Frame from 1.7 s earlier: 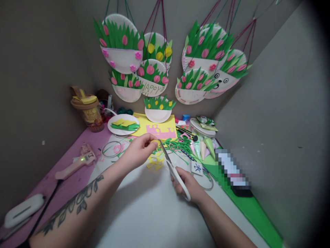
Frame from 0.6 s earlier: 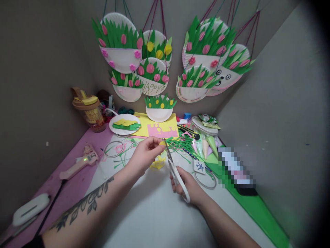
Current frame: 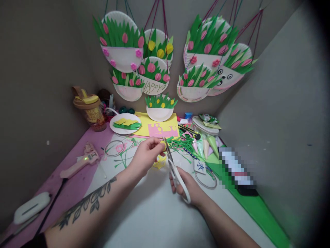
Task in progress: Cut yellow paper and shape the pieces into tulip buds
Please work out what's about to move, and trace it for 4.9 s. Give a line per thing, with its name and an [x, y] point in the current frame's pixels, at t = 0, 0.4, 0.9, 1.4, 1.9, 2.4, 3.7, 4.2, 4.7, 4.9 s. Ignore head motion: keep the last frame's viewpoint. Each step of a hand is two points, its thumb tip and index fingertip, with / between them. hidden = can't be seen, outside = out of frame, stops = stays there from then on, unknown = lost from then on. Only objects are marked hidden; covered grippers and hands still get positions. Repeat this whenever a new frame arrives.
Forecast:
left hand: [166, 145]/[163, 148] [167, 145]/[164, 149] [167, 145]/[163, 149] [167, 146]/[164, 150] [166, 144]/[164, 149] [166, 144]/[164, 149] [163, 144]/[161, 150] [163, 145]/[158, 150] stops
right hand: [171, 189]/[171, 181] [170, 187]/[170, 180] [170, 188]/[171, 181] [171, 188]/[172, 180] [171, 189]/[172, 181] [176, 189]/[174, 180] [175, 188]/[174, 180] [178, 190]/[174, 181] [175, 190]/[175, 181] [175, 190]/[175, 181]

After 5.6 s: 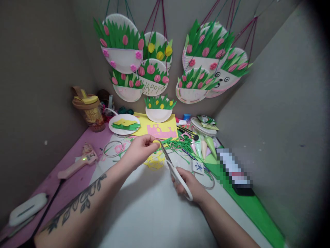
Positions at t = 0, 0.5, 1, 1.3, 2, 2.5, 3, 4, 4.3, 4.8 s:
white-handled scissors: [172, 168] [172, 169] [180, 162] [183, 160] [182, 158] [181, 158] [172, 166] stops
small yellow paper piece: [156, 143] [154, 144] [153, 144] [154, 140] [156, 143] [164, 150] [159, 144] stops
left hand: [160, 144]/[156, 149] [157, 146]/[154, 150] [158, 141]/[155, 139] [154, 141]/[152, 136] [160, 146]/[154, 141] [169, 152]/[163, 150] [163, 145]/[159, 142] stops
right hand: [173, 190]/[175, 182] [176, 189]/[176, 183] [178, 179]/[178, 175] [182, 174]/[175, 170] [176, 172]/[175, 166] [175, 171]/[177, 167] [172, 187]/[171, 178] [168, 185]/[170, 181] [171, 188]/[170, 180] [174, 188]/[171, 180]

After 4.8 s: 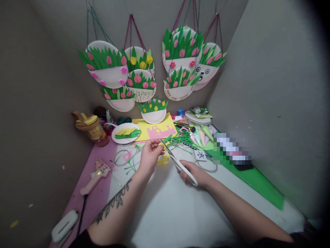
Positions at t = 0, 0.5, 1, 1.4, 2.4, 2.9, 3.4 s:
white-handled scissors: [177, 162] [178, 162] [179, 156] [179, 157] [187, 154] [186, 156] [184, 161]
small yellow paper piece: [161, 145] [161, 145] [158, 143] [156, 142] [144, 171] [147, 172] hidden
left hand: [165, 145]/[160, 143] [163, 145]/[157, 142] [161, 143]/[155, 142] [159, 142]/[152, 140] [152, 171]/[144, 165] [145, 171]/[144, 172] unknown
right hand: [183, 178]/[179, 172] [183, 177]/[182, 172] [182, 171]/[182, 168] [182, 172]/[181, 168] [187, 166]/[187, 165] [188, 169]/[187, 167] [184, 173]/[186, 169]

